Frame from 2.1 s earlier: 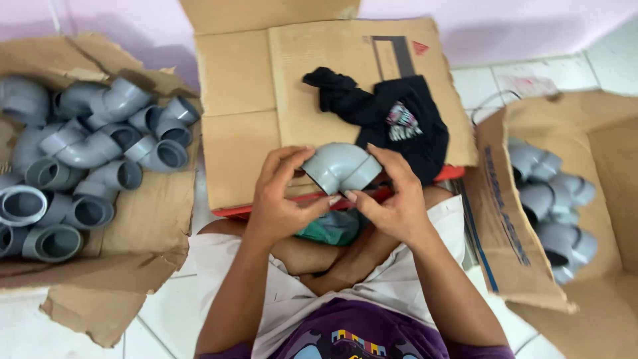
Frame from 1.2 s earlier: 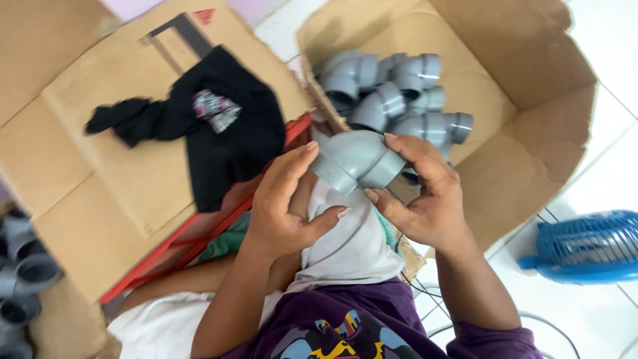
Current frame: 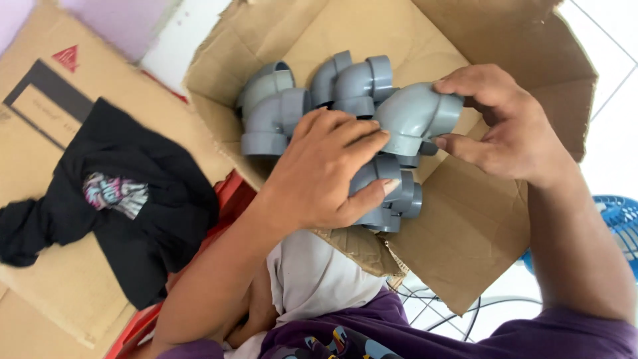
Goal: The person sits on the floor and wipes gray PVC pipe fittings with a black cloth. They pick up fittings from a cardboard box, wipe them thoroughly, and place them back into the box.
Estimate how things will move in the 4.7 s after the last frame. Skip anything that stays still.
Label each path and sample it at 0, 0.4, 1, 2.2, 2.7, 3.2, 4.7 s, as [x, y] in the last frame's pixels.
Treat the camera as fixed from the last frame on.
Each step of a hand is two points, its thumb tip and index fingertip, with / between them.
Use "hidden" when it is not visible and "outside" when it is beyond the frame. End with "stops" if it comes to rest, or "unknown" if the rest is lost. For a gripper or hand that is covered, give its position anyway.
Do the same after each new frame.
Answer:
light gray PVC elbow fitting: [417, 114] [419, 105] [244, 262] stops
left hand: [391, 185]/[385, 137] [414, 165]/[389, 147] [413, 173]/[380, 161] outside/[124, 343] outside outside outside
right hand: [437, 141]/[441, 89] [439, 134]/[432, 86] [428, 143]/[411, 93] [208, 309]/[151, 295] outside outside outside

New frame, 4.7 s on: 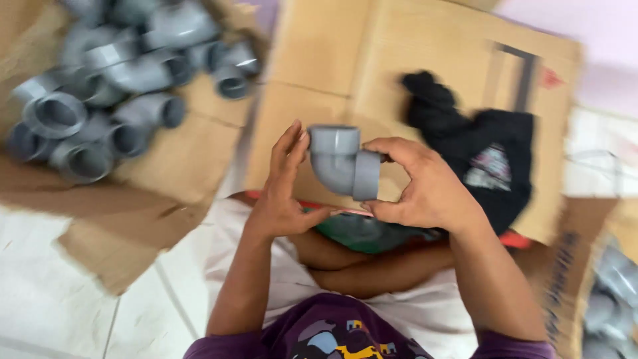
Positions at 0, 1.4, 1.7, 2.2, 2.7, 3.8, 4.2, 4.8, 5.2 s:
gray PVC elbow fitting: [341, 166] [399, 169] [398, 171] [400, 164] [395, 167] [395, 161] [396, 170] [396, 164] [395, 163]
black cloth with printed graphic: [477, 155] [475, 164] [472, 164] [474, 166] [473, 163] [472, 163] stops
left hand: [338, 209]/[306, 132] [389, 201]/[400, 153] [396, 202]/[398, 152] [396, 197]/[398, 154] [392, 193]/[396, 154] [394, 186]/[394, 151] [397, 200]/[392, 156] [394, 193]/[395, 160] [394, 192]/[392, 155]
right hand: [369, 208]/[364, 144] [393, 205]/[404, 184] [419, 191]/[424, 186] [414, 186]/[411, 171] [411, 172]/[410, 158] [418, 179]/[418, 169] [425, 184]/[425, 168] [401, 196]/[407, 172] [372, 211]/[381, 184]

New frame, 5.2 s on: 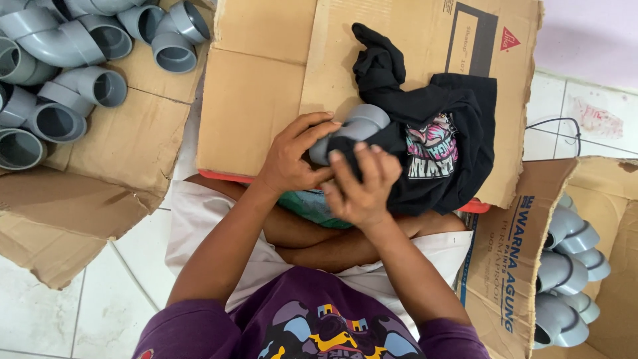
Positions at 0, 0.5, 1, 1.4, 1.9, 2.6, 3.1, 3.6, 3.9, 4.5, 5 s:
gray PVC elbow fitting: [348, 134] [343, 135] [347, 128] [349, 133] [348, 142] [348, 146] [361, 140] [348, 146] [348, 146] [344, 153] [347, 142]
left hand: [347, 164]/[341, 124] [347, 164]/[338, 120] [341, 161]/[333, 114] [343, 168]/[337, 123] [346, 166]/[345, 137] [354, 164]/[346, 129] [355, 158]/[349, 121] [359, 164]/[350, 127] [359, 168]/[350, 129] [352, 169]/[346, 141] [349, 161]/[342, 130]
right hand: [325, 186]/[333, 157] [332, 147]/[357, 111] [325, 179]/[329, 160] [362, 160]/[373, 157] [343, 169]/[368, 129] [347, 156]/[359, 120] [343, 196]/[358, 169] [339, 157]/[353, 123] [341, 183]/[364, 144] [328, 183]/[349, 141] [330, 198]/[338, 168]

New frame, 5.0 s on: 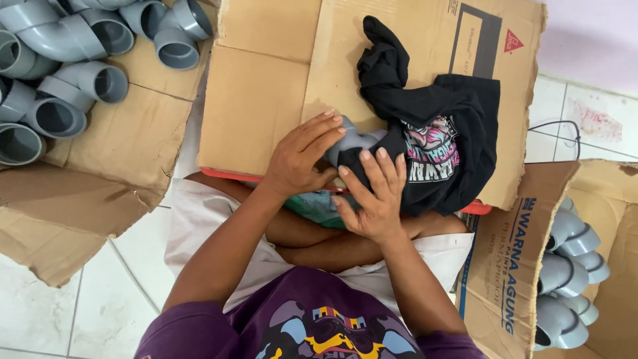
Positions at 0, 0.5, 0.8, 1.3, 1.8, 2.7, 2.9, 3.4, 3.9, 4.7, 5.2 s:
gray PVC elbow fitting: [350, 141] [339, 139] [348, 136] [340, 138] [322, 135] [330, 137] [326, 141] [334, 135] [344, 135] [343, 135] [351, 132]
left hand: [352, 161]/[345, 129] [345, 149]/[339, 114] [353, 156]/[341, 116] [347, 158]/[338, 124] [330, 145]/[320, 106] [341, 151]/[328, 114] [340, 150]/[326, 115] [339, 155]/[330, 114] [348, 156]/[343, 117] [351, 159]/[338, 110] [349, 158]/[340, 107]
right hand: [331, 197]/[340, 167] [327, 152]/[345, 117] [352, 175]/[355, 165] [311, 177]/[329, 141] [309, 143]/[325, 119] [327, 154]/[337, 121] [324, 166]/[327, 133] [339, 177]/[339, 177] [353, 149]/[371, 122] [352, 172]/[364, 140] [343, 179]/[352, 154]

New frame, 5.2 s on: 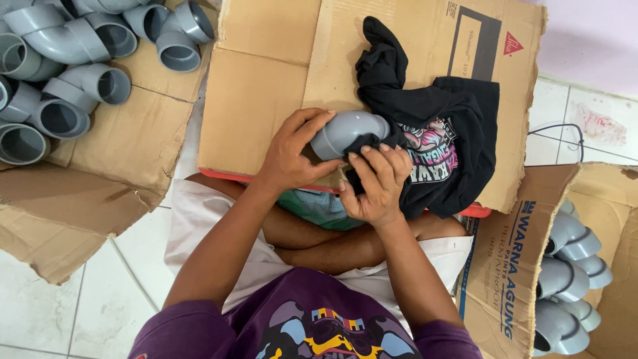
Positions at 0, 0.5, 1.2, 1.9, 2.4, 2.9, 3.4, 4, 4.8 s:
gray PVC elbow fitting: [347, 134] [331, 140] [336, 136] [323, 149] [321, 148] [322, 153] [330, 145] [346, 136] [347, 134]
left hand: [345, 160]/[336, 110] [344, 163]/[336, 114] [346, 166]/[337, 121] [331, 161]/[325, 128] [339, 157]/[323, 125] [344, 168]/[326, 130] [345, 164]/[336, 125] [346, 159]/[344, 127] [347, 155]/[343, 119]
right hand: [339, 181]/[349, 156] [323, 166]/[337, 125] [332, 165]/[349, 130] [315, 161]/[326, 127] [333, 145]/[328, 128] [330, 135]/[329, 126] [338, 163]/[331, 156] [368, 163]/[374, 143] [378, 137]/[381, 116]

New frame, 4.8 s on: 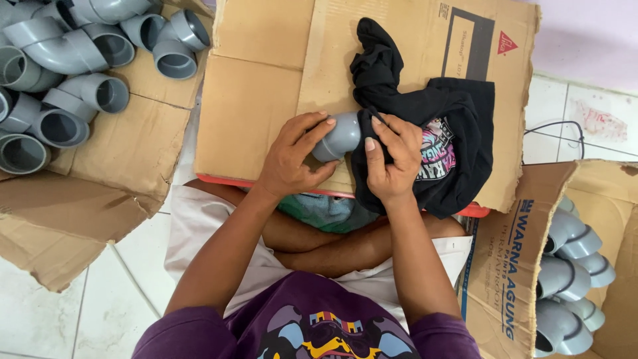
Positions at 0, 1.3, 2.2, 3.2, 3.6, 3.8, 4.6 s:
right hand: [370, 138]/[373, 118] [356, 160]/[364, 158] [369, 155]/[374, 146] [375, 151]/[379, 143] [376, 150]/[383, 142] [356, 159]/[364, 149] [369, 131]/[372, 117]

